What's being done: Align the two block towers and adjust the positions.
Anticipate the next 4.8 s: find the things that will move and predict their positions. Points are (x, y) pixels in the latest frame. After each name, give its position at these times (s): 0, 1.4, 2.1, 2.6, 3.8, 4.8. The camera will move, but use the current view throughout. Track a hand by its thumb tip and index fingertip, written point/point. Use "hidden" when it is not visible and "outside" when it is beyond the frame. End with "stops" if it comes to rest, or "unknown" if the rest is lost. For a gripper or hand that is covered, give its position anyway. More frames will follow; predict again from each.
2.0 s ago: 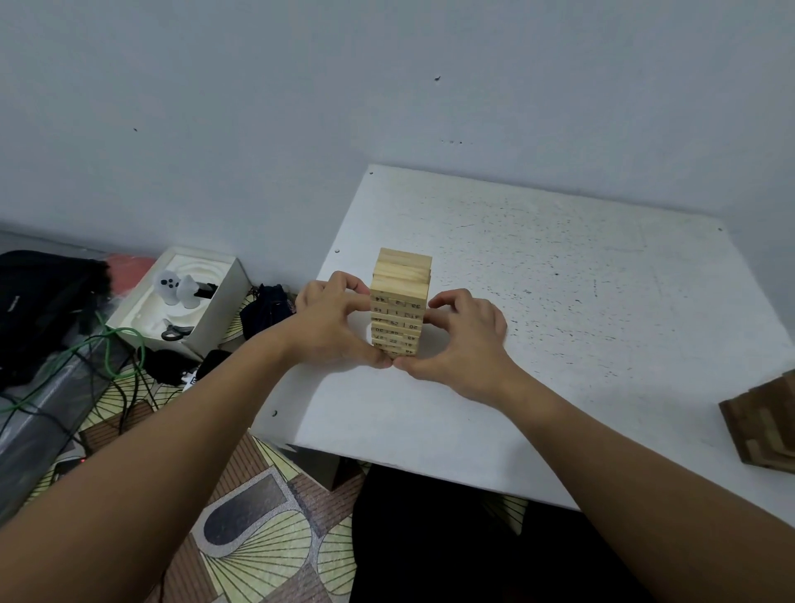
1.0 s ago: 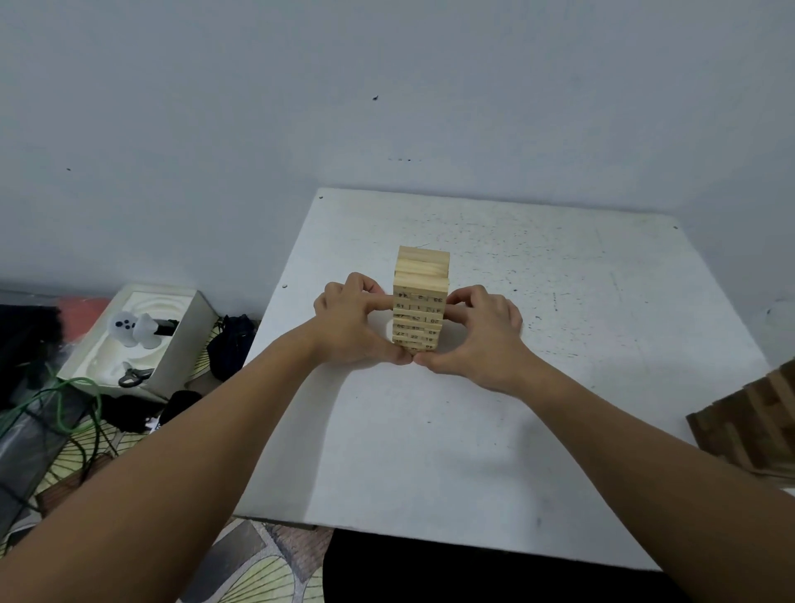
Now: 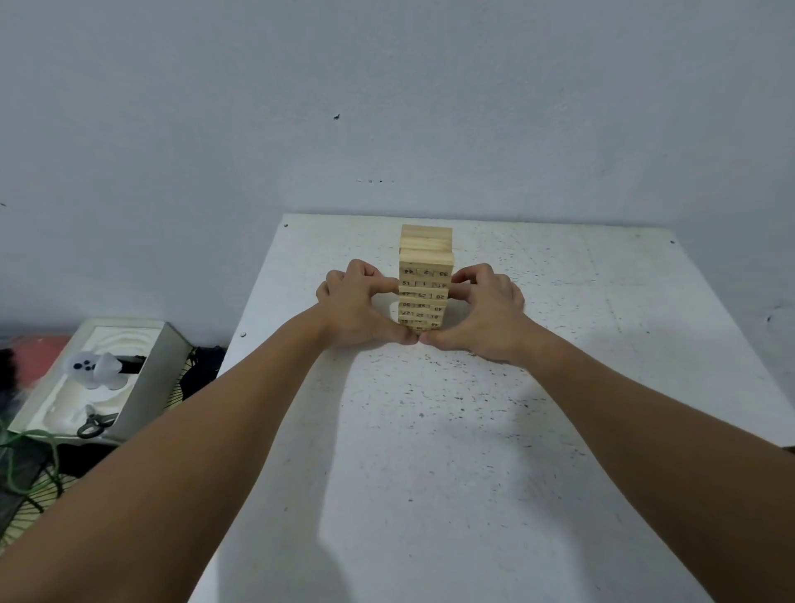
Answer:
left hand: (421, 337)/(418, 299) (378, 389)/(363, 340) (327, 178)/(353, 209) (363, 168)/(392, 210) (382, 186)/(402, 217) (377, 176)/(396, 214)
right hand: (420, 333)/(428, 293) (469, 418)/(492, 348) (518, 226)/(495, 220) (495, 212)/(447, 209) (465, 222)/(424, 241) (467, 227)/(422, 238)

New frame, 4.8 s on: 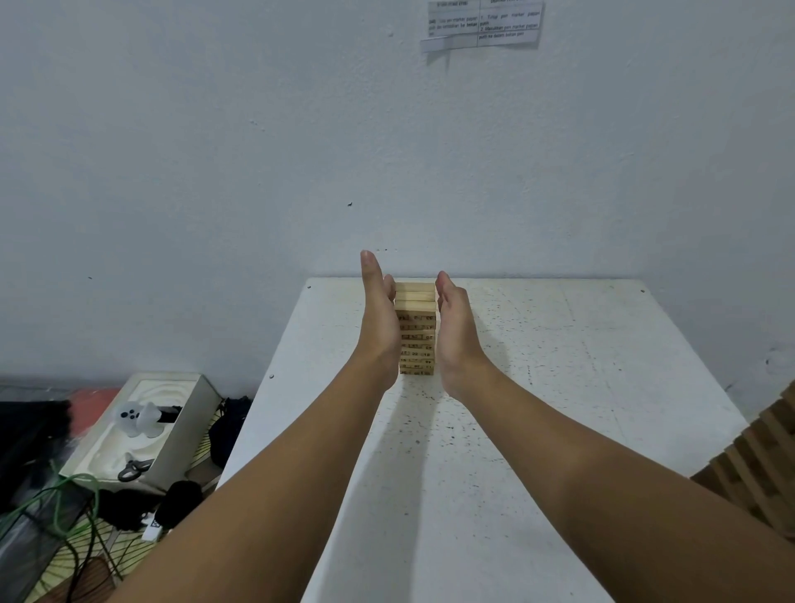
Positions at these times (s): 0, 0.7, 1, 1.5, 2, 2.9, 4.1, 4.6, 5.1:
left hand: (374, 251)/(394, 276) (376, 256)/(395, 281) (373, 255)/(400, 280) (377, 260)/(405, 280) (378, 262)/(400, 277) (444, 463)/(417, 422) (753, 596)/(671, 460) (756, 591)/(692, 473) (751, 582)/(684, 481)
right hand: (445, 284)/(409, 293) (442, 284)/(402, 286) (444, 286)/(412, 300) (441, 282)/(410, 292) (439, 279)/(409, 282) (485, 476)/(488, 420) outside (778, 588)/(736, 462) (776, 584)/(732, 476)

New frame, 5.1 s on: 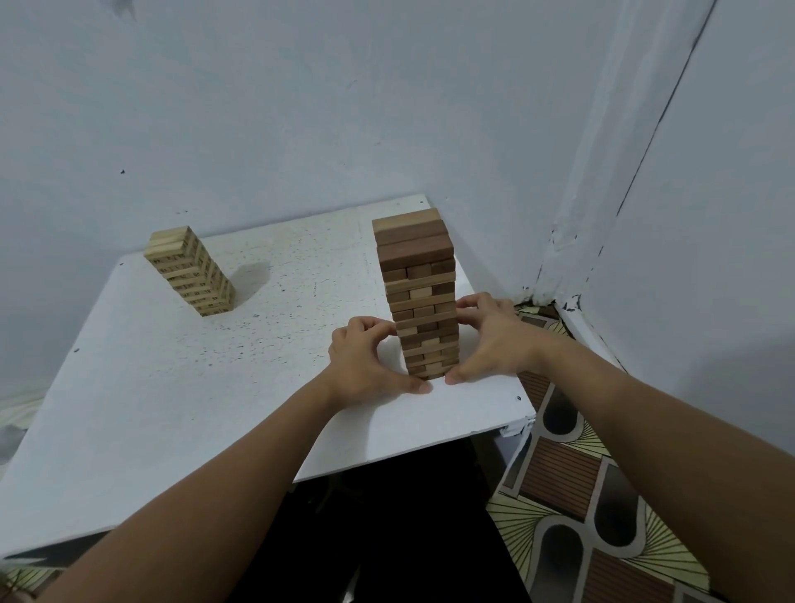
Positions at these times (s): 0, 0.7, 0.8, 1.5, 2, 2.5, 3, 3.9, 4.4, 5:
left hand: (432, 383)/(408, 333) (422, 383)/(404, 338) (420, 381)/(404, 337) (439, 381)/(413, 324) (436, 377)/(412, 329) (439, 377)/(415, 330) (352, 308)/(353, 289) (333, 244)/(378, 246) (348, 240)/(416, 242) (335, 205)/(376, 204)
right hand: (448, 379)/(441, 320) (451, 378)/(442, 322) (449, 378)/(441, 322) (448, 382)/(429, 325) (447, 382)/(429, 325) (445, 383)/(427, 329) (485, 285)/(464, 268) (474, 240)/(432, 245) (467, 231)/(422, 242) (470, 206)/(428, 202)

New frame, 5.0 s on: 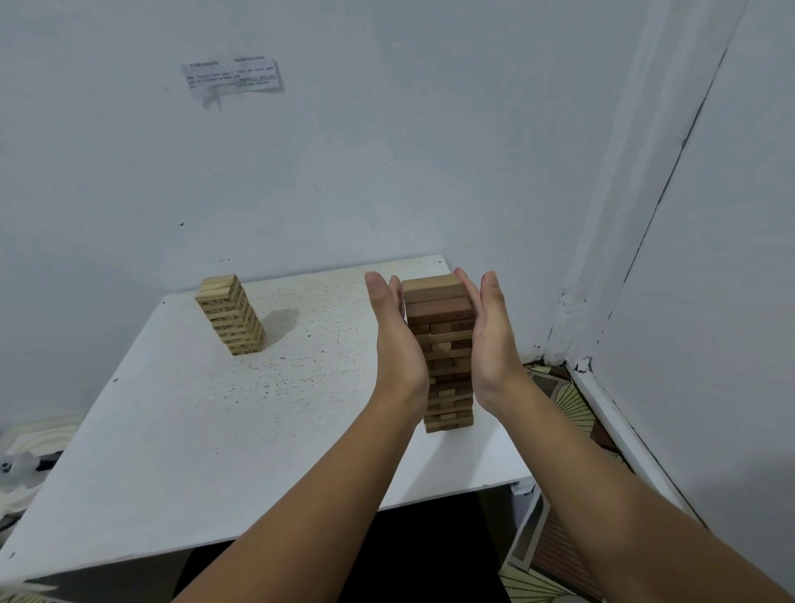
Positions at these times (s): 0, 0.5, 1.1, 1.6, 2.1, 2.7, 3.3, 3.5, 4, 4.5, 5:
large dark brown wooden block tower: (443, 352) (441, 352) (441, 352) (441, 352) (439, 347) (437, 346) (437, 344) (436, 342) (423, 329) (405, 310) (381, 287)
left hand: (378, 271)/(406, 267) (364, 272)/(393, 268) (370, 330)/(373, 308) (453, 443)/(426, 377) (450, 433)/(427, 378) (450, 428)/(429, 382) (449, 425)/(429, 381) (446, 423)/(428, 377) (436, 409)/(419, 366) (416, 388)/(403, 352) (396, 363)/(386, 329)
right hand: (487, 274)/(450, 268) (495, 267)/(458, 259) (505, 302)/(484, 287) (467, 435)/(458, 363) (461, 435)/(451, 376) (459, 433)/(449, 378) (456, 429)/(447, 376) (455, 428)/(446, 376) (442, 412)/(433, 365) (422, 390)/(414, 349) (400, 363)/(395, 330)

